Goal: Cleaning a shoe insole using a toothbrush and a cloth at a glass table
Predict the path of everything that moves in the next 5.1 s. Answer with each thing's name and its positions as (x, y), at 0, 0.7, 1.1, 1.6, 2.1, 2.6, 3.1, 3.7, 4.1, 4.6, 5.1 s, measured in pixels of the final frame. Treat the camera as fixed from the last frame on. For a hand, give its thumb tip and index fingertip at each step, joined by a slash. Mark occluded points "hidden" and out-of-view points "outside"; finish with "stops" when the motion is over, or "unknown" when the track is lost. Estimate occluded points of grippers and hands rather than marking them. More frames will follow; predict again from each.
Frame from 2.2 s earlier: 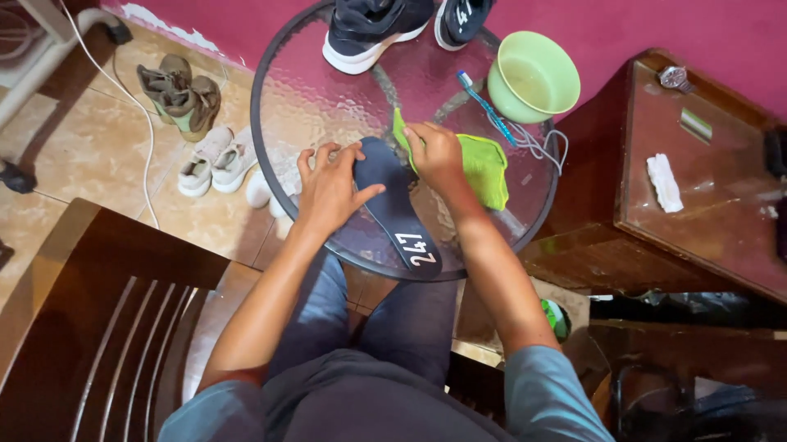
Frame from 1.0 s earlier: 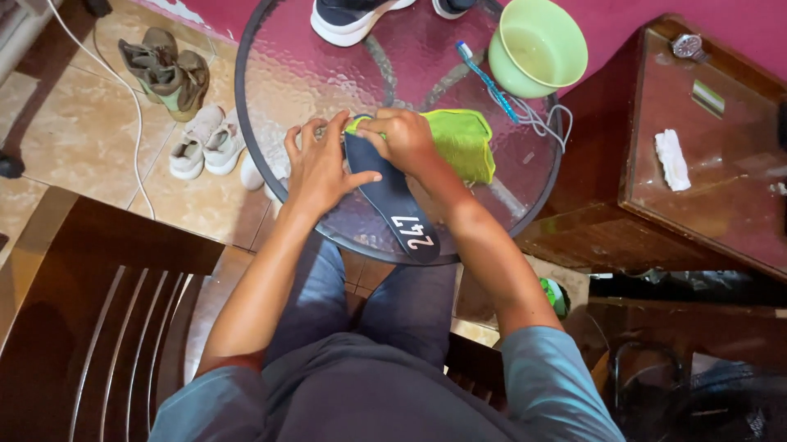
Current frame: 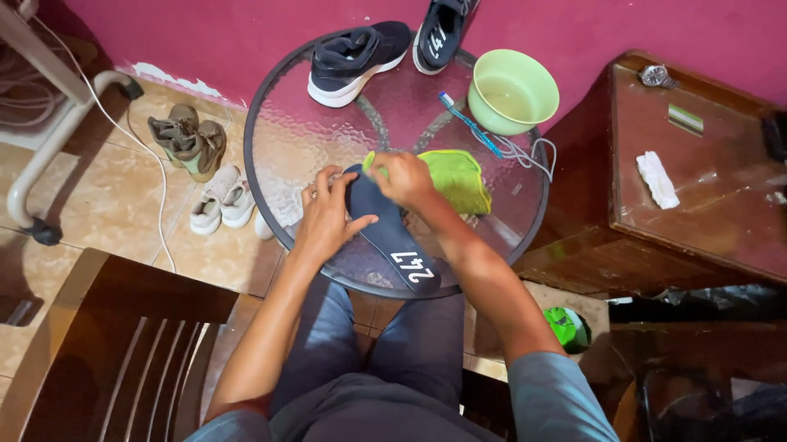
navy and light blue shoe insole: (389, 231) (393, 220) (394, 224) (380, 207) (378, 208) (377, 212) (378, 215) (381, 219) (382, 229) stops
lime green cloth: (450, 180) (450, 175) (447, 177) (459, 173) (450, 178) (437, 179) stops
left hand: (376, 220)/(354, 176) (384, 225)/(363, 192) (383, 227)/(364, 190) (372, 216)/(340, 184) (371, 221)/(341, 198) (367, 221)/(338, 201) (368, 226)/(333, 206) (370, 229)/(329, 178) (365, 235)/(334, 157) stops
right hand: (374, 173)/(373, 170) (376, 156)/(367, 153) (364, 179)/(357, 176) (419, 137)/(417, 130) (378, 164)/(362, 166) (353, 179)/(344, 175) (350, 194)/(345, 192) (352, 179)/(346, 179) (357, 193)/(348, 199) (357, 198)/(351, 199) (352, 205)/(344, 207)

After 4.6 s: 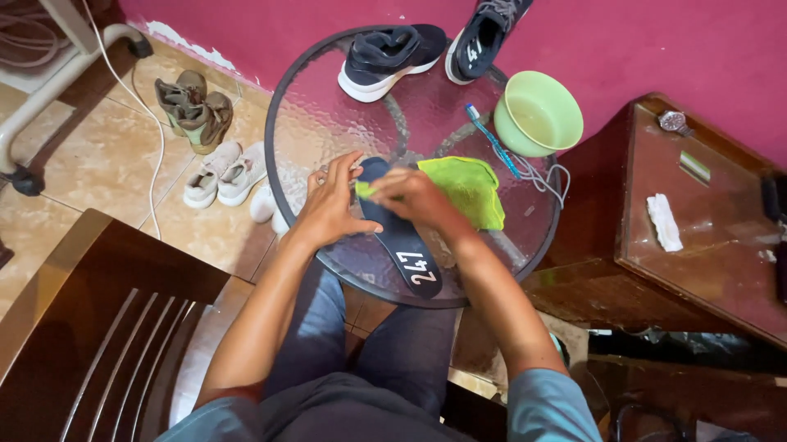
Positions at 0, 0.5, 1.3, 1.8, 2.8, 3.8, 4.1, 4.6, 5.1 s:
navy and light blue shoe insole: (398, 231) (398, 234) (397, 227) (398, 234) (392, 226) (380, 226) (378, 232) (382, 225) (387, 225)
lime green cloth: (459, 190) (459, 194) (467, 190) (451, 184) (481, 189) (431, 195) (406, 191) (411, 163) (419, 163)
left hand: (381, 236)/(361, 155) (380, 238)/(362, 156) (378, 230)/(370, 210) (380, 224)/(368, 208) (373, 225)/(370, 207) (377, 232)/(365, 200) (380, 232)/(363, 190) stops
right hand: (377, 200)/(372, 200) (373, 206)/(364, 207) (385, 161)/(385, 150) (371, 184)/(359, 178) (436, 157)/(421, 146) (386, 223)/(385, 198) (387, 224)/(381, 213) (404, 155)/(403, 162) (406, 152)/(408, 156)

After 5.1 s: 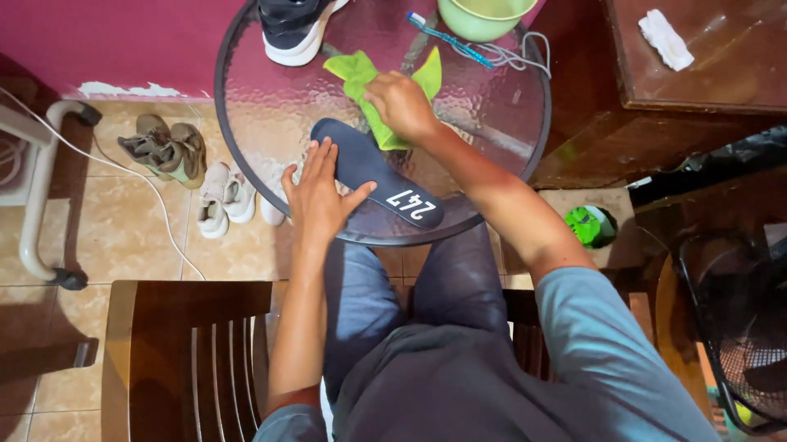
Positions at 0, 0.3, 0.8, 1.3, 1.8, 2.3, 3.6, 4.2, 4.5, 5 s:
navy and light blue shoe insole: (376, 174) (375, 185) (369, 181) (373, 178) (372, 178) (365, 176) (364, 186) (365, 180) (371, 170) (369, 167)
lime green cloth: (381, 98) (374, 123) (381, 155) (472, 165) (438, 176) (411, 169) (399, 155) (403, 150) (420, 127) (420, 119)
left hand: (373, 183)/(333, 147) (375, 187)/(334, 147) (381, 197)/(332, 147) (383, 199)/(332, 147) (385, 203)/(332, 147) (385, 204)/(331, 147) (390, 224)/(376, 198) (385, 224)/(377, 198) stops
right hand: (363, 93)/(368, 96) (354, 156)/(348, 147) (368, 143)/(355, 135) (438, 154)/(448, 157) (411, 193)/(402, 185) (393, 194)/(377, 188) (368, 184)/(360, 177) (364, 162)/(364, 160) (375, 116)/(372, 110) (378, 101)/(378, 98)

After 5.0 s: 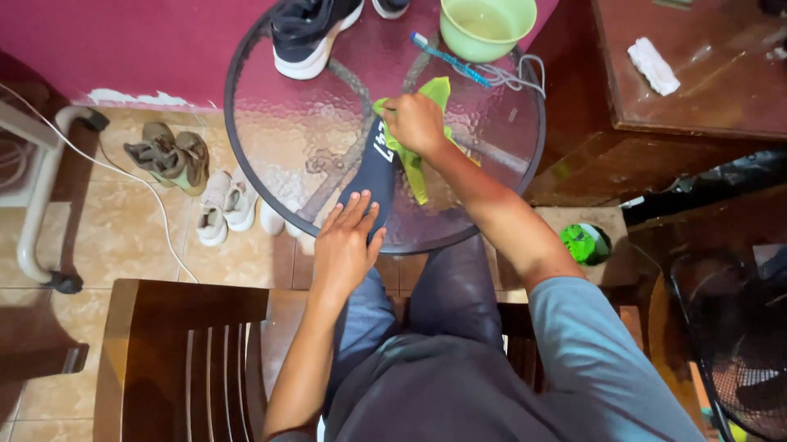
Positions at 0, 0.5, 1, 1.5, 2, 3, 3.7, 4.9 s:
navy and light blue shoe insole: (373, 176) (372, 177) (371, 176) (359, 172) stops
lime green cloth: (422, 133) (419, 128) (414, 161) (420, 177) (425, 140) (408, 138) (430, 132) (413, 144)
left hand: (384, 230)/(377, 206) (384, 228)/(377, 205) (382, 226)/(377, 204) (379, 222)/(362, 189) (375, 207)/(371, 189) (376, 208)/(373, 189) (376, 210)/(374, 190) (369, 208)/(371, 192)
right hand: (382, 114)/(383, 111) (376, 118)/(379, 119) (378, 156)/(372, 153) (392, 166)/(386, 159) (389, 120)/(393, 121) (375, 115)/(375, 116) (400, 111)/(399, 112) (386, 97)/(382, 95)

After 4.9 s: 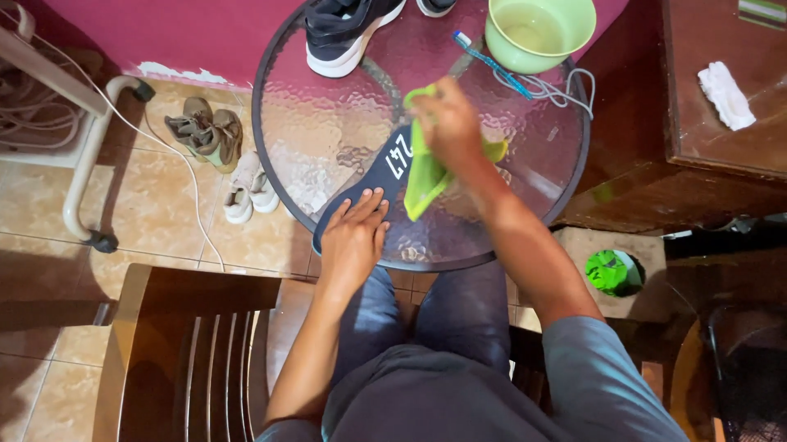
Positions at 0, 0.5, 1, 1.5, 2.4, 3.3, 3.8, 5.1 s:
navy and light blue shoe insole: (375, 182) (367, 187) (377, 196) (385, 187) (210, 215) (205, 239) (379, 200) (401, 182)
lime green cloth: (437, 160) (430, 179) (472, 155) (474, 150) (372, 202) (351, 196) (499, 196) (421, 207)
left hand: (382, 222)/(387, 205) (389, 222)/(387, 202) (378, 267)/(376, 224) (337, 220)/(333, 195) (174, 303)/(151, 304) (173, 320)/(152, 317) (351, 230)/(338, 209) (400, 261)/(392, 248)
right hand: (414, 108)/(410, 105) (381, 161)/(385, 159) (453, 100)/(455, 97) (467, 85)/(470, 82) (303, 243)/(289, 183) (300, 235)/(281, 186) (476, 176)/(481, 157) (374, 240)/(365, 224)

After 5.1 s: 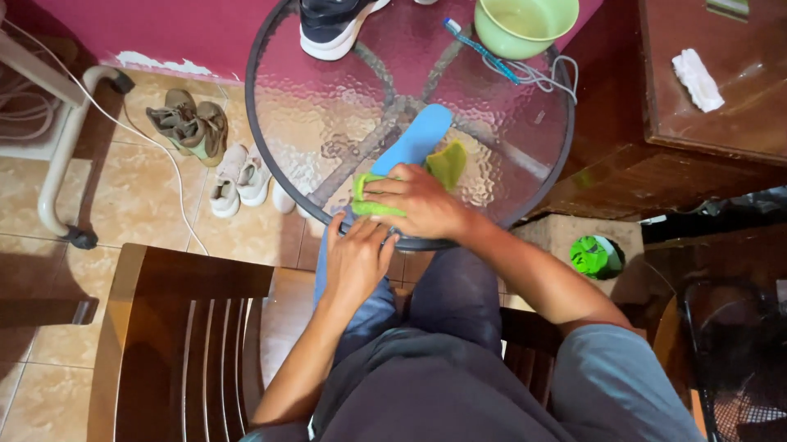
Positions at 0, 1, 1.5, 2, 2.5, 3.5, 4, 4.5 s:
navy and light blue shoe insole: (397, 161) (392, 177) (397, 174) (389, 181) stops
lime green cloth: (418, 184) (437, 135) (447, 141) (488, 123) (421, 156) (451, 107) (443, 119) (427, 138)
left hand: (398, 238)/(389, 226) (394, 237)/(391, 217) (393, 237)/(393, 217) (393, 246)/(386, 234) (399, 240)/(389, 210) stops
right hand: (372, 217)/(364, 202) (395, 157)/(392, 138) (399, 158)/(390, 141) (465, 95)/(466, 87) (379, 173)/(378, 164) (412, 89)/(416, 76) (398, 114)/(409, 114) (385, 146)/(385, 140)

